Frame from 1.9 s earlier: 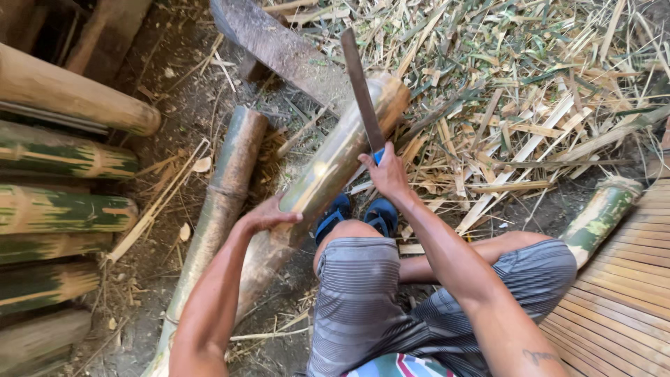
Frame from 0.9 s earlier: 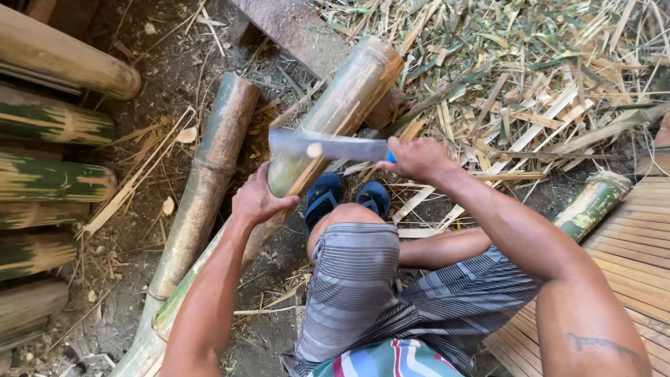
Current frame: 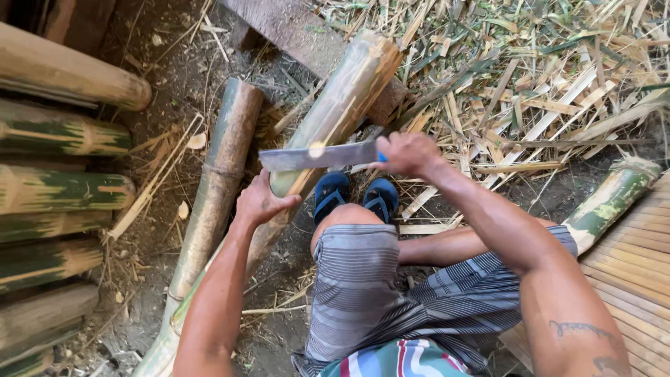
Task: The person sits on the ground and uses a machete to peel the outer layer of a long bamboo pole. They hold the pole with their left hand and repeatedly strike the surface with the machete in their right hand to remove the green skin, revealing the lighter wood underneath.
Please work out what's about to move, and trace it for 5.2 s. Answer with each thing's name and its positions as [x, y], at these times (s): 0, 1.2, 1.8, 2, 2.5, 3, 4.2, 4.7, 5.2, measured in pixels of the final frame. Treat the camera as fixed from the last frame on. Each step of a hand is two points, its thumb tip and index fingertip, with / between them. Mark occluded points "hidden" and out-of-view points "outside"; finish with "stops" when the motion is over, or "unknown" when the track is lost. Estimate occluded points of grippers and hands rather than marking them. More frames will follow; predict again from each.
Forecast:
long green bamboo pole: [262, 215] [258, 219] [257, 225] [257, 229] [253, 225] [256, 225] [256, 230] [258, 230] [257, 236]
machete with blue handle: [327, 156] [368, 79] [433, 63] [394, 68] [345, 112] [394, 63] [452, 45] [355, 122] [471, 39]
left hand: [299, 200]/[270, 165] [305, 209]/[266, 167] [306, 207]/[268, 166] [309, 207]/[270, 168] [309, 206]/[268, 168] [311, 205]/[269, 168] [310, 209]/[272, 171] [313, 212]/[273, 173] [317, 211]/[276, 173]
right hand: [371, 164]/[394, 152] [395, 115]/[412, 123] [437, 90]/[442, 109] [412, 104]/[422, 117] [384, 137]/[406, 132] [420, 97]/[436, 108] [451, 74]/[457, 96] [386, 138]/[411, 125] [472, 62]/[479, 90]

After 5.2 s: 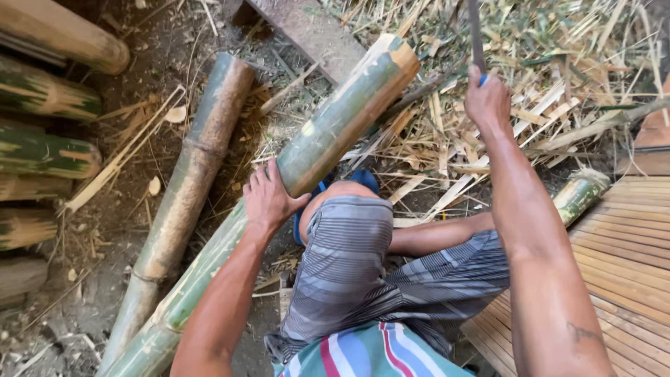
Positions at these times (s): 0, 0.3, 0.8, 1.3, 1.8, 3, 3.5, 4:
long green bamboo pole: [246, 220] [246, 220] [250, 217] [249, 217] [249, 222] [133, 258] [102, 281] [122, 277]
machete with blue handle: [476, 37] [333, 117] [365, 101] [329, 139] [417, 55] [418, 170] stops
left hand: [309, 198]/[268, 156] [309, 197]/[268, 155] [310, 198]/[268, 156] [314, 199]/[273, 157] [316, 197]/[275, 158] [146, 263]/[138, 264] [114, 324]/[141, 295] [112, 336]/[121, 298]
right hand: [472, 60]/[475, 88] [372, 141]/[394, 133] [409, 116]/[435, 114] [376, 149]/[399, 137] [443, 84]/[462, 102] [291, 164]/[244, 130] [266, 177]/[210, 137] [236, 221]/[177, 192]

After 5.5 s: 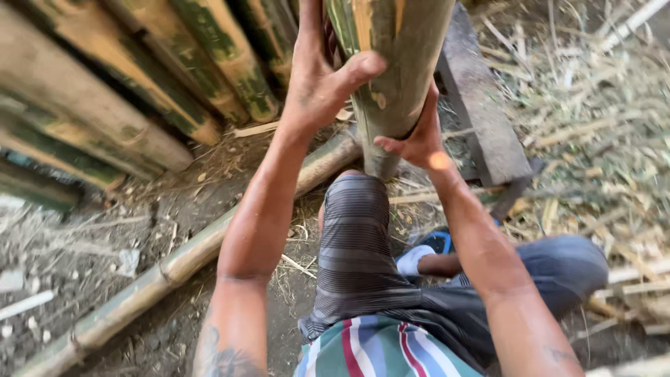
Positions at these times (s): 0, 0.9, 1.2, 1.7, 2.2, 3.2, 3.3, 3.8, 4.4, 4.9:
long green bamboo pole: [393, 52] [574, 116] [547, 140] [491, 152] [468, 144] [458, 123] [460, 124] [470, 122] [472, 134] [470, 145]
machete with blue handle: [513, 194] [513, 194] [513, 194] [513, 194] [513, 194] [509, 191] [513, 192] [524, 158] [490, 131] [463, 123]
left hand: [370, 79]/outside [396, 190]/[393, 139] [372, 204]/[355, 157] [341, 219]/[340, 166] [330, 198]/[341, 147] [301, 139]/[303, 130] [287, 129]/[291, 135] [313, 185]/[317, 131] [336, 190]/[344, 140] [342, 196]/[355, 148]
right hand: [373, 140]/[423, 70] [553, 149]/[590, 107] [588, 168]/[593, 123] [539, 166]/[517, 149] [448, 164]/[431, 163] [477, 224]/[497, 230] [477, 225]/[499, 231] [492, 198]/[513, 198] [482, 187]/[494, 193] [443, 174]/[459, 170]

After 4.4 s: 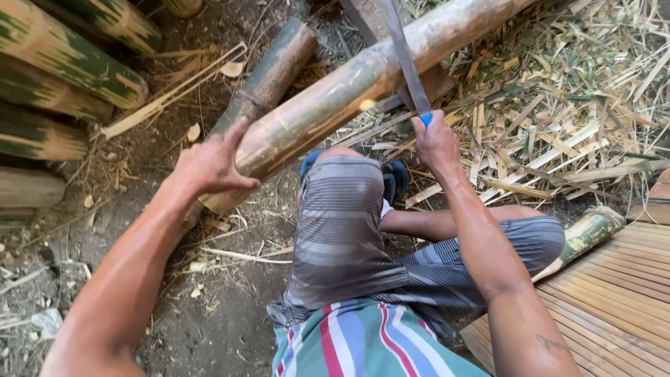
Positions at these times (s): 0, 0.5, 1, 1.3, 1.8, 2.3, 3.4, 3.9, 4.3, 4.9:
long green bamboo pole: [387, 65] [389, 76] [377, 64] [367, 65] [373, 59] [365, 64] [369, 54] [371, 49] [371, 53] [370, 62]
machete with blue handle: [406, 61] [372, 64] [338, 91] [372, 72] [376, 80] [337, 100] [470, 51] [382, 63] [434, 67] [403, 54]
left hand: [259, 191]/[242, 122] [271, 187]/[261, 128] [279, 160]/[253, 94] [278, 158]/[254, 95] [274, 159]/[248, 97] [273, 154]/[245, 90] [277, 150]/[248, 88] [269, 148]/[246, 90] [270, 149]/[245, 87] [274, 155]/[248, 91]
right hand: [416, 118]/[429, 120] [370, 117]/[386, 105] [378, 139]/[395, 136] [396, 129]/[411, 132] [414, 121]/[429, 122] [378, 137]/[391, 135] [453, 84]/[470, 91] [400, 118]/[410, 128] [433, 106]/[445, 114] [405, 71]/[413, 65]

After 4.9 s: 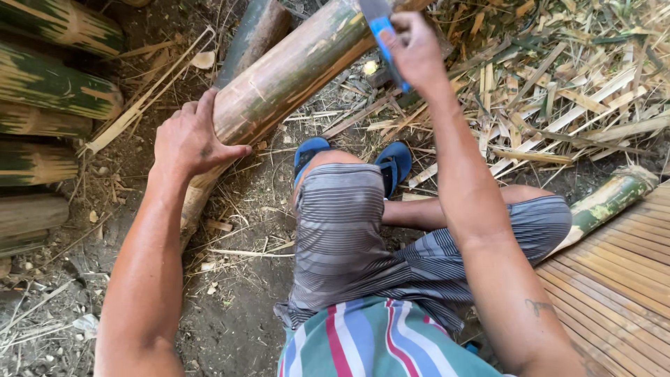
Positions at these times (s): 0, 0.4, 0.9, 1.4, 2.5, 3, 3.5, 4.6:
long green bamboo pole: [340, 31] [336, 32] [336, 29] [342, 23] [353, 31] [360, 38] [353, 30] [358, 36]
machete with blue handle: [377, 16] outside outside outside [322, 87] [392, 31] [483, 7] [450, 33]
left hand: [250, 157]/[209, 89] [253, 155]/[204, 84] [250, 156]/[208, 92] [256, 160]/[211, 97] [257, 165]/[218, 98] stops
right hand: [383, 35]/[394, 25] [393, 141]/[395, 145] [381, 152]/[384, 148] outside [377, 132]/[396, 121] [421, 83]/[441, 89] [487, 47]/[492, 75] [447, 77]/[458, 89]

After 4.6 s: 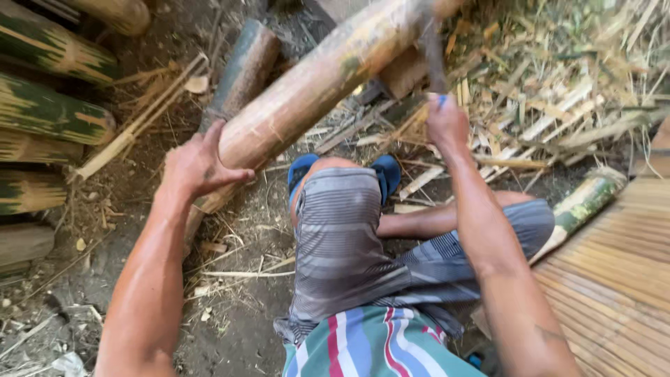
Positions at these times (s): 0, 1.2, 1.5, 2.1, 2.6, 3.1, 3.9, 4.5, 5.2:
long green bamboo pole: [351, 58] [358, 39] [349, 38] [348, 37] [356, 33] [345, 43] [355, 43] [370, 45] [366, 51]
machete with blue handle: [433, 54] [320, 99] [338, 68] [300, 117] [415, 27] [308, 117] [433, 31] [417, 40] [442, 53]
left hand: [251, 176]/[221, 116] [244, 157]/[209, 92] [245, 155]/[209, 92] [243, 149]/[212, 90] [244, 150]/[213, 93] [242, 149]/[214, 92] [243, 157]/[214, 98] [245, 163]/[225, 99] [248, 164]/[222, 98]
right hand: [432, 94]/[443, 104] [372, 120]/[392, 119] [381, 111]/[395, 118] [347, 146]/[369, 132] [423, 78]/[435, 92] [365, 131]/[378, 117] [435, 85]/[445, 97] [414, 93]/[420, 103] [443, 89]/[445, 110]

